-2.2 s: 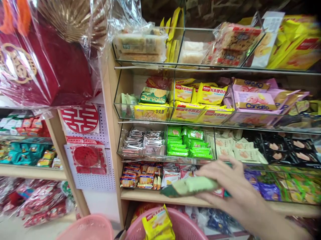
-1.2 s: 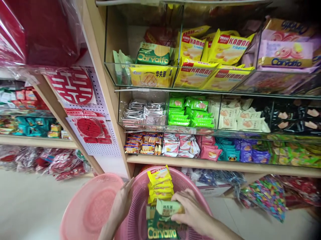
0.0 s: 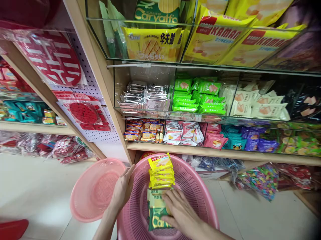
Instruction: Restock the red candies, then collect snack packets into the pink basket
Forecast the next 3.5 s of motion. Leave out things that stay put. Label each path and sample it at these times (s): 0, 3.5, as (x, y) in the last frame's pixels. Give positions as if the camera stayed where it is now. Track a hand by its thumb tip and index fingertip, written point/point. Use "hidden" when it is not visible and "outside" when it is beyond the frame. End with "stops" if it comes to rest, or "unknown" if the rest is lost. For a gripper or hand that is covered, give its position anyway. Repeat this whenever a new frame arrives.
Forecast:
green Carvalfo biscuit packet: (160, 213) (162, 188)
green Carvalfo biscuit packet: (157, 11) outside
right hand: (162, 221)/(160, 197) outside

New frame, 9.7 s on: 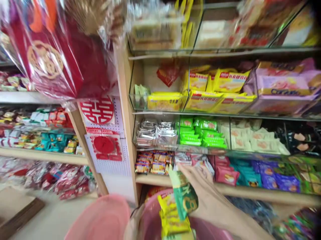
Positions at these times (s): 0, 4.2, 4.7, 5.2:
green Carvalfo biscuit packet: (183, 193) hidden outside outside
green Carvalfo biscuit packet: hidden (182, 56) (208, 192) outside

